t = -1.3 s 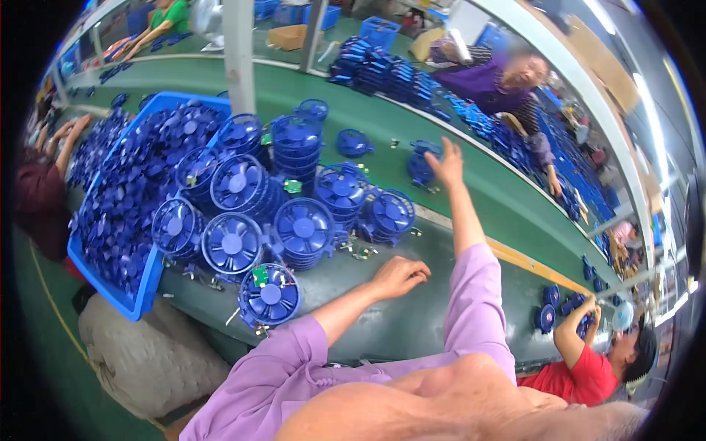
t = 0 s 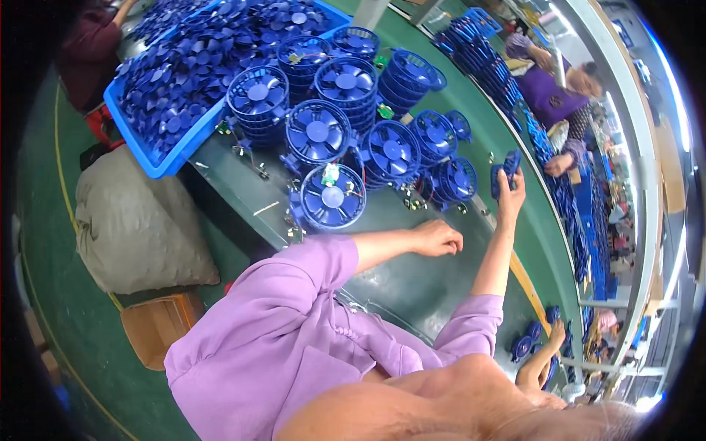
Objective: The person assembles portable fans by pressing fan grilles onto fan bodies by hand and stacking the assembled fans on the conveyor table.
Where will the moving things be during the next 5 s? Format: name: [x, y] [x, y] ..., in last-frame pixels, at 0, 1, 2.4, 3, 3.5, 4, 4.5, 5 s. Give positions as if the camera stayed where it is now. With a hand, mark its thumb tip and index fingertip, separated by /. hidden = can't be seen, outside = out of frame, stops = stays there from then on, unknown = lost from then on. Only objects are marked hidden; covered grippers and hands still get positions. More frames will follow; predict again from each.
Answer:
blue round fan grille assembly: [505, 174] [494, 211] hidden hidden hidden hidden hidden hidden
blue fan housing with green circuit board: [458, 125] [458, 125] [468, 114] [487, 115] [478, 78] [376, 30] [355, 2] [321, 47]
right hand: [498, 172]/[501, 177] [488, 218]/[503, 178] [468, 115]/[480, 106] [480, 114]/[487, 109] [468, 97]/[483, 69] [365, 42]/[385, 27] [342, 26]/outside [338, 48]/[342, 12]

